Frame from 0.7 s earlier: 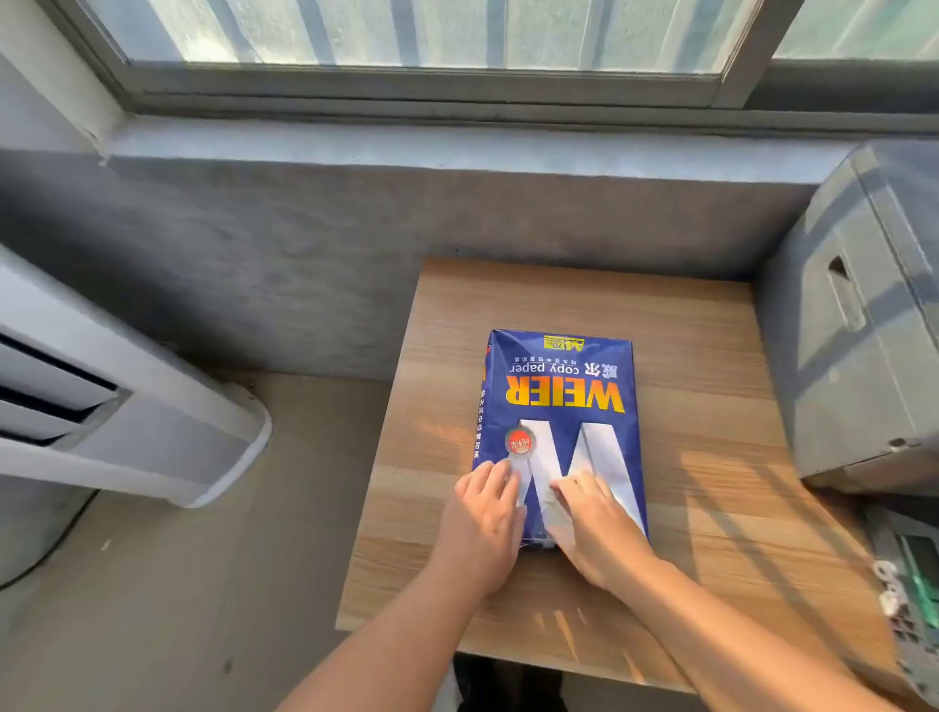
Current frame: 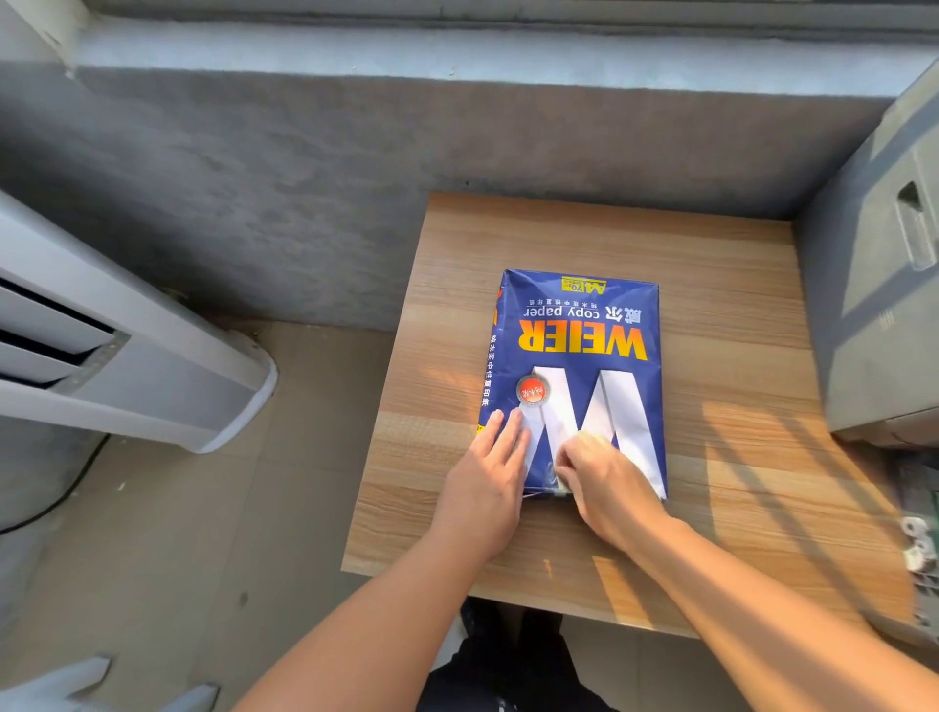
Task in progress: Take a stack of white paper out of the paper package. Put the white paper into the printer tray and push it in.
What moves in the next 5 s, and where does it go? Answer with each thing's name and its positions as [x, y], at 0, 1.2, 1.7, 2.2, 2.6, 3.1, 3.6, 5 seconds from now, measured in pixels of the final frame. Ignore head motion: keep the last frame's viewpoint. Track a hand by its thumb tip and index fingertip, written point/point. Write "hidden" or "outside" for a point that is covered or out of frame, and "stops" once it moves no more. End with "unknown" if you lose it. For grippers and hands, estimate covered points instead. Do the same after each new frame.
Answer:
stack of white paper: hidden hidden hidden [617, 514] [571, 580] [574, 611] outside outside
left hand: [514, 465]/[520, 424] [501, 473]/[494, 428] [501, 472]/[494, 427] [495, 469]/[491, 425] [495, 534]/[485, 496] [486, 576]/[471, 528] outside/[488, 683] outside
right hand: [560, 468]/[569, 471] [656, 506]/[653, 503] [652, 507]/[645, 521] [652, 521]/[655, 525] [645, 677]/[648, 660] [648, 605]/[660, 553] outside/[717, 707] outside

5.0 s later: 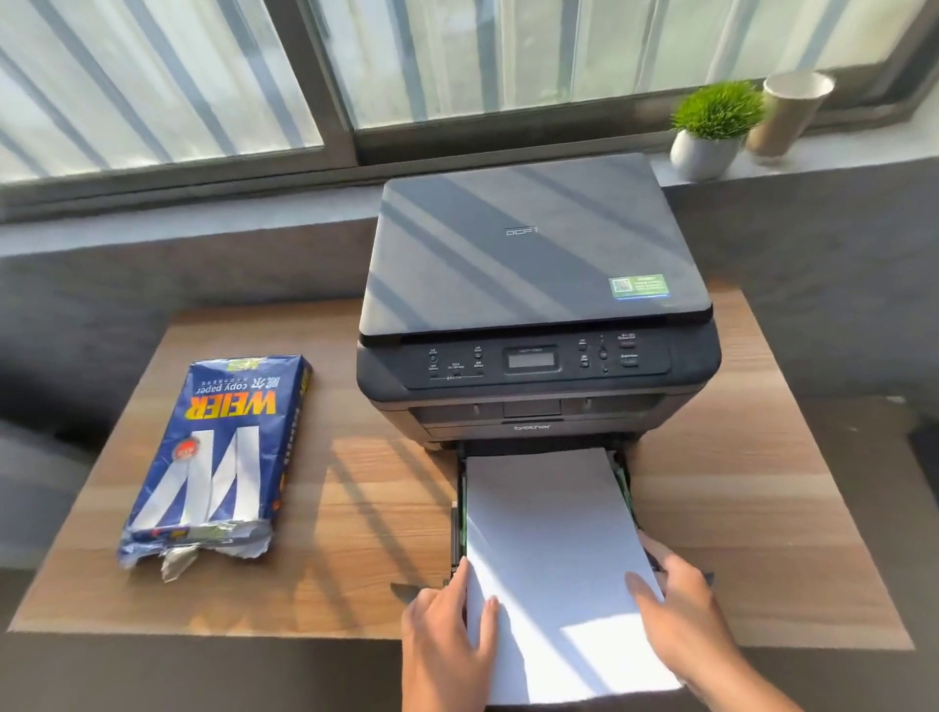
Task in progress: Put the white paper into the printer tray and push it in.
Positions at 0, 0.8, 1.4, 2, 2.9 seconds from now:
stack of white paper: [558, 573] [535, 493] [535, 493] [535, 493] hidden
black printer paper tray: [546, 543] [550, 540] [551, 544] [546, 541] [530, 451]
left hand: [500, 608]/[475, 563] [471, 554]/[472, 543] [475, 512]/[456, 489] [476, 522]/[467, 489] [476, 489]/[479, 447]
right hand: [630, 576]/[629, 536] [611, 483]/[628, 457] [621, 507]/[622, 507] [617, 509]/[624, 498] [557, 485]/[560, 438]

